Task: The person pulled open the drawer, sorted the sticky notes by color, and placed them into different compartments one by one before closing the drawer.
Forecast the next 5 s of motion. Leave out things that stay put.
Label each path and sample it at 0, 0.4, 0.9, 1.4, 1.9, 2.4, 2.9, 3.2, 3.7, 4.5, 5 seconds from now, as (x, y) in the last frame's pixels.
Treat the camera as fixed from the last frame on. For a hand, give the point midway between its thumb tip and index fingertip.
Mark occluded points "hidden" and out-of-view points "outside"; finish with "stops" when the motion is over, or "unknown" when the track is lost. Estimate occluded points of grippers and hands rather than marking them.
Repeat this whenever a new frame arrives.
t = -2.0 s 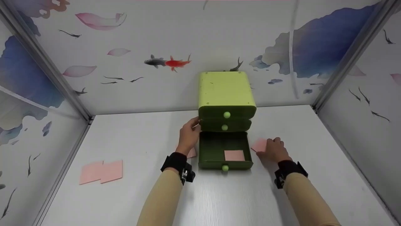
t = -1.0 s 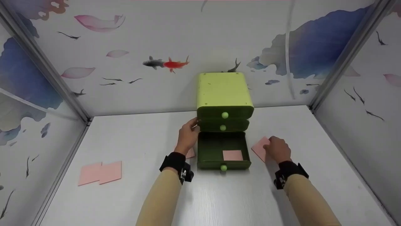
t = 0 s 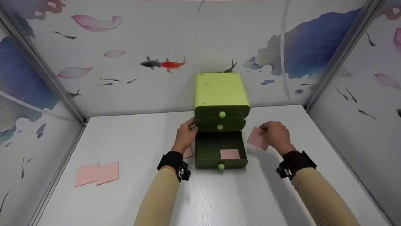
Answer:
pink sticky note pad: (258, 138) (248, 137) (234, 146) (230, 152) (228, 153) (226, 154) (226, 154) (230, 154) stops
left hand: (200, 122) (199, 121) (199, 122) (199, 122) (199, 122) (199, 122) (199, 122) (199, 122) (191, 135) (187, 150) (187, 146)
right hand: (265, 130) (253, 129) (235, 138) (231, 147) (231, 148) (233, 153) (231, 149) (232, 143) (245, 134) (250, 114) (250, 112)

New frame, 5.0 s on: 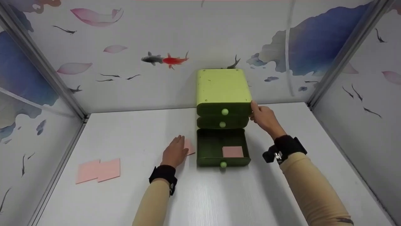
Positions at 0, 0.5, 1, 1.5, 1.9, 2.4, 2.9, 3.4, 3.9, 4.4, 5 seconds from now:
pink sticky note pad: (189, 148) (188, 148) (187, 152) (186, 155) (186, 155) (184, 148) (192, 138) (207, 140) (212, 147) (213, 149) (213, 150)
left hand: (188, 144) (189, 148) (189, 151) (187, 147) (188, 144) (188, 137) (194, 130) (213, 132) (217, 139) (215, 142) (215, 144)

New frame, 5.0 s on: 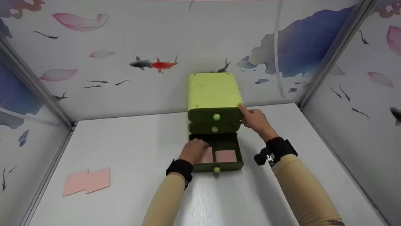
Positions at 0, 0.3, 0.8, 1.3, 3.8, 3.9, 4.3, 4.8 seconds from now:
pink sticky note pad: (98, 180) (98, 180) (98, 180) (98, 180) hidden hidden (114, 176) (125, 167)
left hand: (208, 148) (209, 149) (210, 149) (200, 145) unknown

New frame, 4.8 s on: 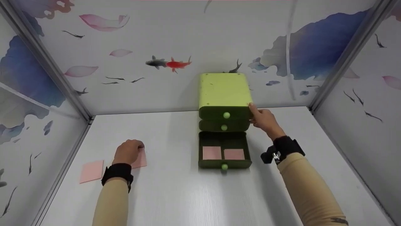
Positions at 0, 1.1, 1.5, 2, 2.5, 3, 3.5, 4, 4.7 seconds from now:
pink sticky note pad: (138, 159) (168, 143) (181, 140) (200, 140) (212, 144) (213, 151) (214, 152) stops
left hand: (146, 147) (176, 134) (189, 132) (207, 133) (219, 138) (219, 144) (219, 146) (220, 148) (220, 150)

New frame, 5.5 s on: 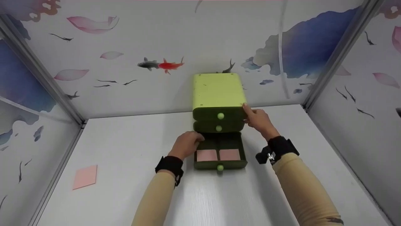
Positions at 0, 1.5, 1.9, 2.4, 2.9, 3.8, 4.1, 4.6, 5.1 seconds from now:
pink sticky note pad: (85, 177) (83, 178) (84, 176) (104, 167) (131, 161) (133, 164) (135, 165) (144, 159) (152, 151)
left hand: (204, 142) (109, 168) (109, 171) (124, 165) (135, 155) (135, 162) (139, 157) (149, 149) (156, 142)

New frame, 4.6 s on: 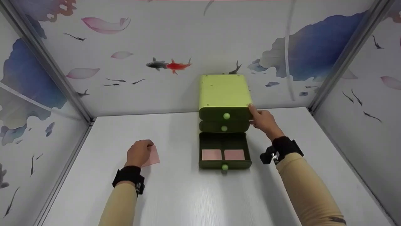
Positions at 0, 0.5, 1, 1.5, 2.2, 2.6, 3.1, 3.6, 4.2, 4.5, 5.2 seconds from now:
pink sticky note pad: (151, 156) (158, 149) (174, 141) (191, 139) (214, 145) (215, 149) (214, 152) (215, 153) (215, 154) (212, 154) (212, 154)
left hand: (156, 147) (162, 140) (179, 135) (196, 133) (220, 139) (220, 141) (216, 146) (217, 148) (218, 148) (215, 144) (202, 130)

